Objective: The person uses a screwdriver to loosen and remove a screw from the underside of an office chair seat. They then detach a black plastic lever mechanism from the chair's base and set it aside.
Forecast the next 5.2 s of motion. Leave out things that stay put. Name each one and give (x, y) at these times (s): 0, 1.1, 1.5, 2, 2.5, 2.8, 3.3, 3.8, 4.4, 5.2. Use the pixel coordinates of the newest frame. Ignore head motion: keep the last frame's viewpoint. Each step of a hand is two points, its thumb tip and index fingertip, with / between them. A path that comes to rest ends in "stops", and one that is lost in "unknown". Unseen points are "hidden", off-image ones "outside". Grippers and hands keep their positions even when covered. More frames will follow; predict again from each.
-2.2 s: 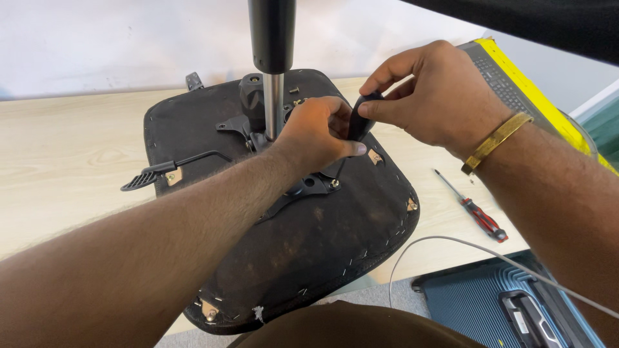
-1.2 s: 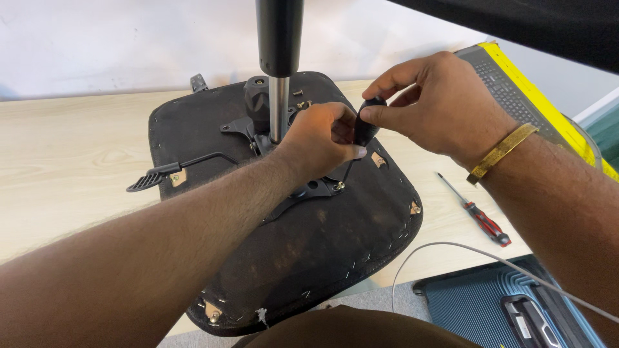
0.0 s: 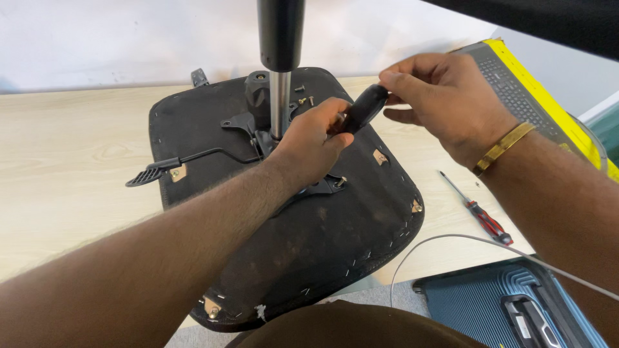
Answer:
black-handled screwdriver: (350, 124) (284, 211) (281, 211) (267, 210) (262, 213) (256, 216) (259, 215) (279, 226) (283, 219) (274, 178)
small brass screw: (341, 181) (341, 190) (302, 216) (289, 228) (304, 206) (339, 187) (306, 131) (306, 131) (306, 131) hidden
left hand: (350, 137)/(352, 119) (297, 221)/(288, 211) (303, 218)/(297, 214) (289, 227)/(281, 213) (284, 223)/(276, 216) (277, 224)/(269, 218) (278, 226)/(270, 220) (296, 246)/(286, 229) (196, 210)/(183, 210) (195, 242)/(198, 238)
right hand: (386, 82)/(384, 85) (350, 197)/(343, 197) (316, 221)/(312, 221) (306, 232)/(300, 228) (318, 206)/(319, 204) (349, 187)/(350, 186) (358, 155)/(363, 161) (324, 194)/(325, 200) (298, 197)/(300, 188) (295, 164)/(290, 143)

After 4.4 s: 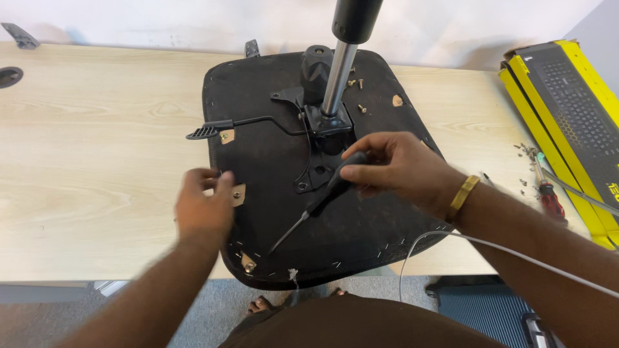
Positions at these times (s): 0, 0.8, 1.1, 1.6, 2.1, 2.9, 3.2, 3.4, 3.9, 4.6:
black-handled screwdriver: (327, 193) (328, 150) (290, 155) (267, 161) (269, 160) (289, 165) (294, 165) (298, 166) (296, 165) (292, 165)
black office chair seat with base: (327, 164) (327, 164) (323, 164) (323, 167) (321, 166) (315, 166) stops
left hand: (240, 176)/(226, 176) (234, 208)/(235, 205) (234, 214)/(235, 205) (245, 228)/(237, 208) (244, 230)/(234, 209) (264, 237)/(251, 216) (278, 238)/(266, 218) (279, 237)/(268, 218) (268, 228)/(267, 214) (262, 200)/(271, 188)
right hand: (346, 173)/(346, 165) (353, 137)/(347, 116) (300, 141)/(304, 123) (282, 150)/(267, 116) (284, 144)/(267, 112) (306, 157)/(293, 123) (313, 156)/(297, 124) (319, 156)/(302, 124) (319, 155)/(296, 124) (320, 153)/(290, 127)

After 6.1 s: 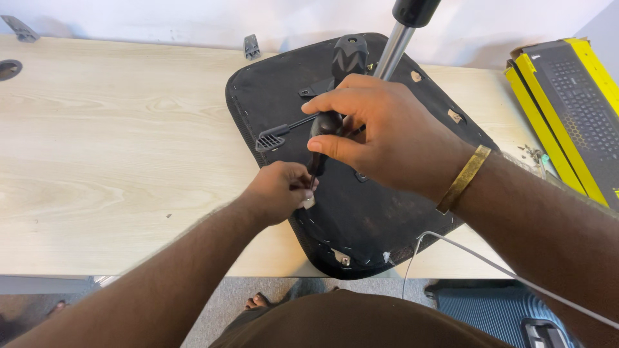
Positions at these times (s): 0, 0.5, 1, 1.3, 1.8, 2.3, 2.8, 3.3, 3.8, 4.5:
left hand: (311, 192)/(313, 190) (297, 193)/(303, 188) (305, 196)/(307, 190) (303, 192)/(305, 192) (306, 188)/(311, 182) (315, 183)/(321, 177) (318, 184)/(312, 184) (315, 185)/(307, 186) stops
right hand: (315, 149)/(310, 110) (322, 137)/(331, 105) (321, 137)/(330, 107) (322, 137)/(334, 111) (321, 141)/(328, 109) (326, 149)/(327, 114) (322, 151)/(318, 119) (314, 152)/(308, 112) (305, 151)/(295, 107) (303, 146)/(298, 114)

